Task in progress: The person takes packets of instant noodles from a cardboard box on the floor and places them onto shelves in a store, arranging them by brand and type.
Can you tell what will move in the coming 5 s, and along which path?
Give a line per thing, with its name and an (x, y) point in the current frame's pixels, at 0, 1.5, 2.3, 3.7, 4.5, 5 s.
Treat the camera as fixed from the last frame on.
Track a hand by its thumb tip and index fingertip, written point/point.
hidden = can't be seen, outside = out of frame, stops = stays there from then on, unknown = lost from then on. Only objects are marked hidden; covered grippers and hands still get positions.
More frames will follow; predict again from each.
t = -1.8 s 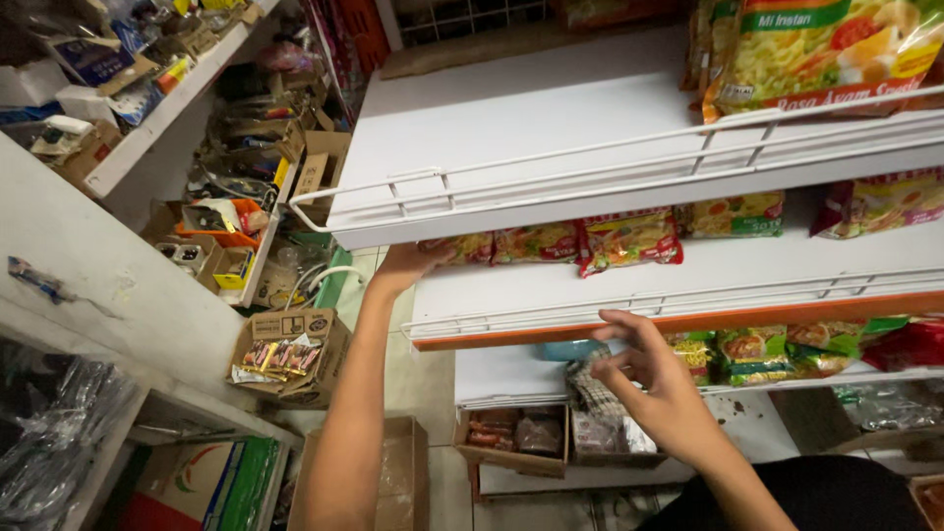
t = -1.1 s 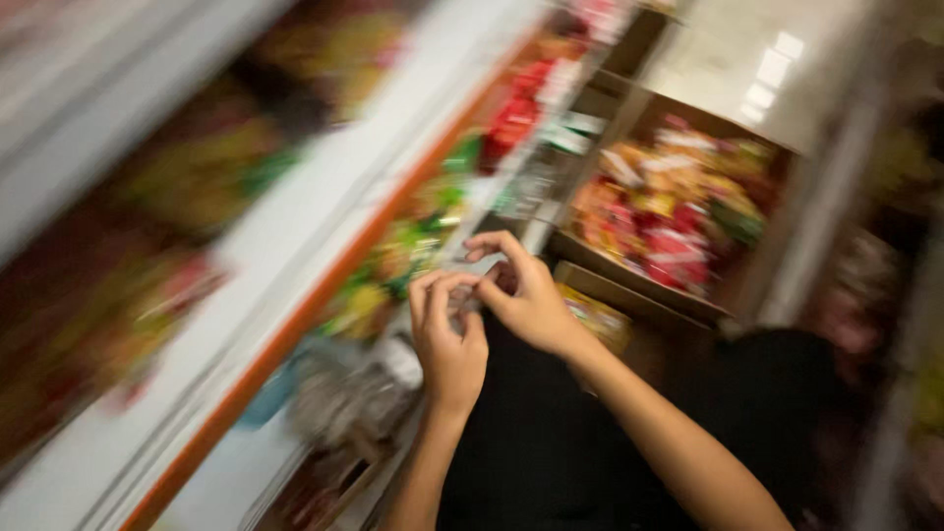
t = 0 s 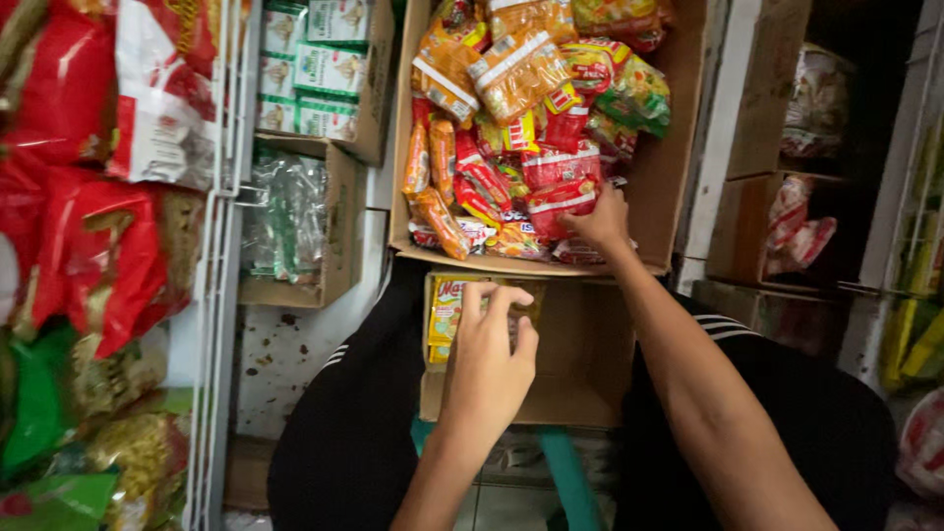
orange and yellow Indomie noodle packet: (440, 224) (440, 224) (440, 224) (440, 224) (460, 221) (490, 320)

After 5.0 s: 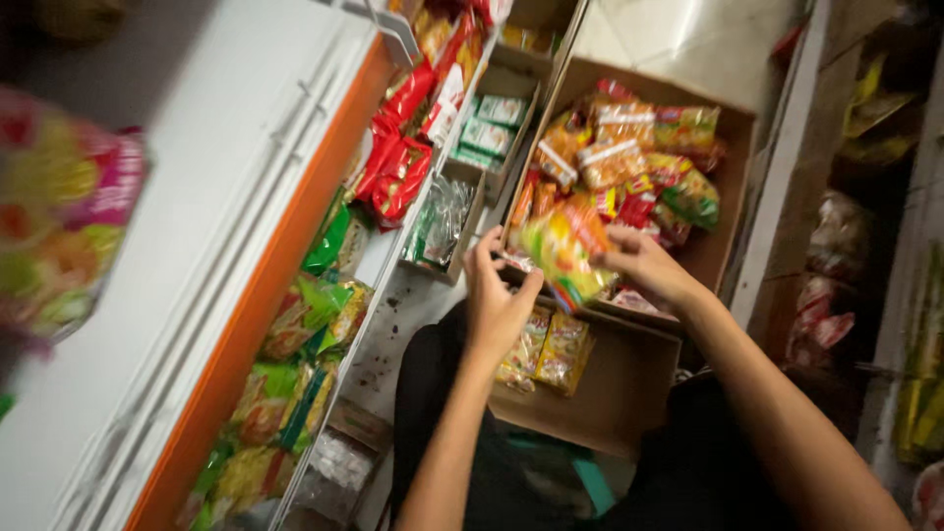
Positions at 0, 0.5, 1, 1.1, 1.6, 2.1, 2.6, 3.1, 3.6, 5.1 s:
orange and yellow Indomie noodle packet: (568, 254) (450, 367) hidden hidden hidden hidden hidden hidden hidden hidden
orange and yellow Indomie noodle packet: (524, 201) hidden hidden hidden hidden hidden hidden hidden (528, 214) (582, 285)
left hand: (538, 273)/(498, 229) (456, 426)/(318, 299) unknown
right hand: (600, 262)/(589, 247) (522, 326)/(490, 260) unknown

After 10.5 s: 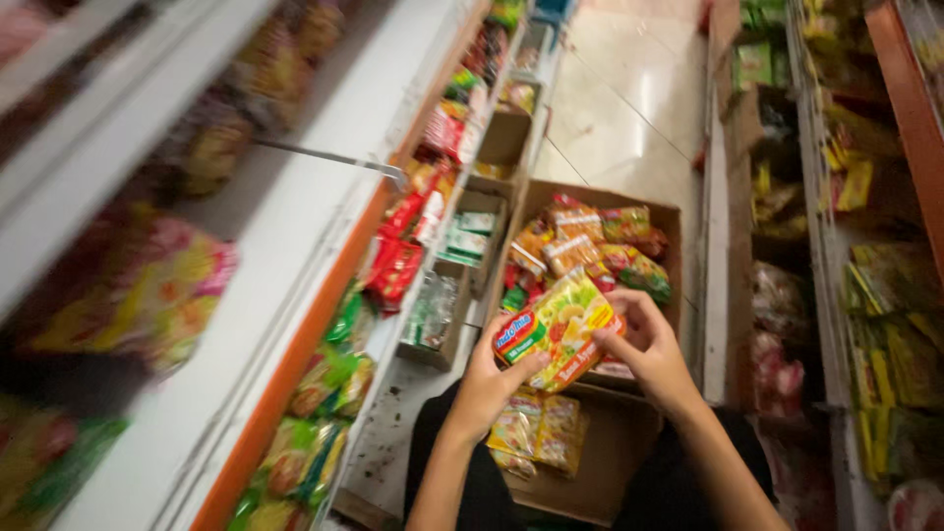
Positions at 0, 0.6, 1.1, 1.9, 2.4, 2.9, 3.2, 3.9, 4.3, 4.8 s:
orange and yellow Indomie noodle packet: (571, 254) (571, 254) (571, 254) (571, 254) (571, 254) (575, 251) (577, 248) (574, 299) (557, 335) (443, 326)
right hand: (599, 334)/(603, 301) (215, 321)/(205, 208) outside (248, 276)/(241, 180) (541, 355)/(542, 337) (563, 281)/(567, 285) (562, 267)/(559, 278) (592, 288)/(593, 295) (607, 314)/(611, 298) (519, 390)/(501, 288)

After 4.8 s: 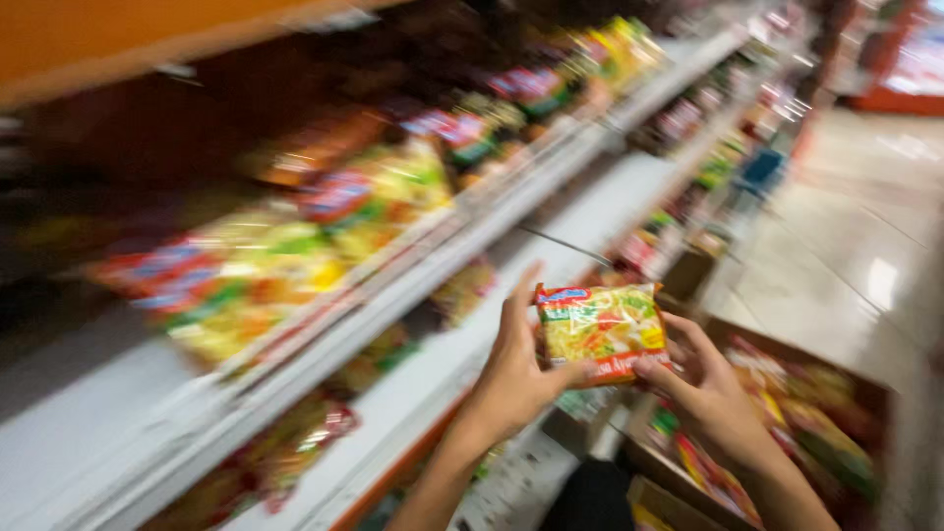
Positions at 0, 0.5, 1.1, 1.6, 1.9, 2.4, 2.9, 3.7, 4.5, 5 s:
orange and yellow Indomie noodle packet: (600, 333) (243, 231) (217, 152) (209, 159) (218, 161) hidden hidden hidden hidden hidden
orange and yellow Indomie noodle packet: (665, 371) (665, 371) (665, 371) (665, 371) (665, 371) (665, 371) (665, 371) (664, 376) (752, 421) (732, 400)
left hand: (594, 366)/(545, 275) (298, 311)/(182, 180) (224, 175)/(179, 108) (233, 182)/(234, 147) (248, 180)/(225, 133) (562, 297)/(585, 263) (679, 399)/(695, 389) (679, 393)/(676, 399) (714, 399)/(717, 407) (721, 410)/(698, 341)
right hand: (643, 362)/(643, 315) (469, 296)/(464, 220) (376, 294)/(371, 239) (290, 242)/(282, 183) (293, 209)/(287, 154) (613, 231)/(613, 215) (789, 422)/(791, 412) (754, 433)/(762, 438) (780, 418)/(773, 394) (759, 399)/(737, 372)

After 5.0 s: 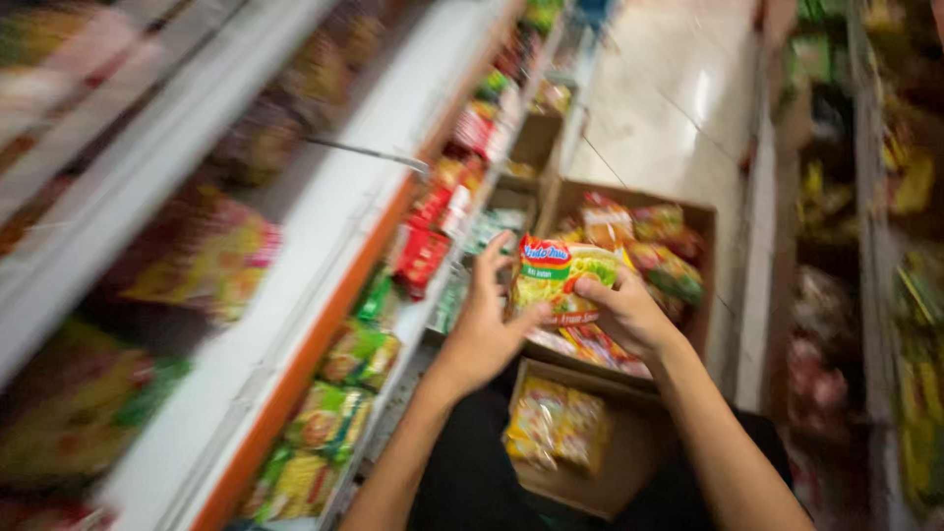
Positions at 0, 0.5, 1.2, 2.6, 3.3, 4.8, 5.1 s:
orange and yellow Indomie noodle packet: (568, 280) (208, 202) outside hidden hidden hidden hidden
left hand: (540, 311)/(507, 240) (166, 365)/outside unknown
right hand: (582, 282)/(564, 255) (285, 210)/(251, 127) outside (616, 296)/(620, 283) (653, 318)/(662, 306) (643, 300)/(654, 290) (635, 300)/(640, 290)

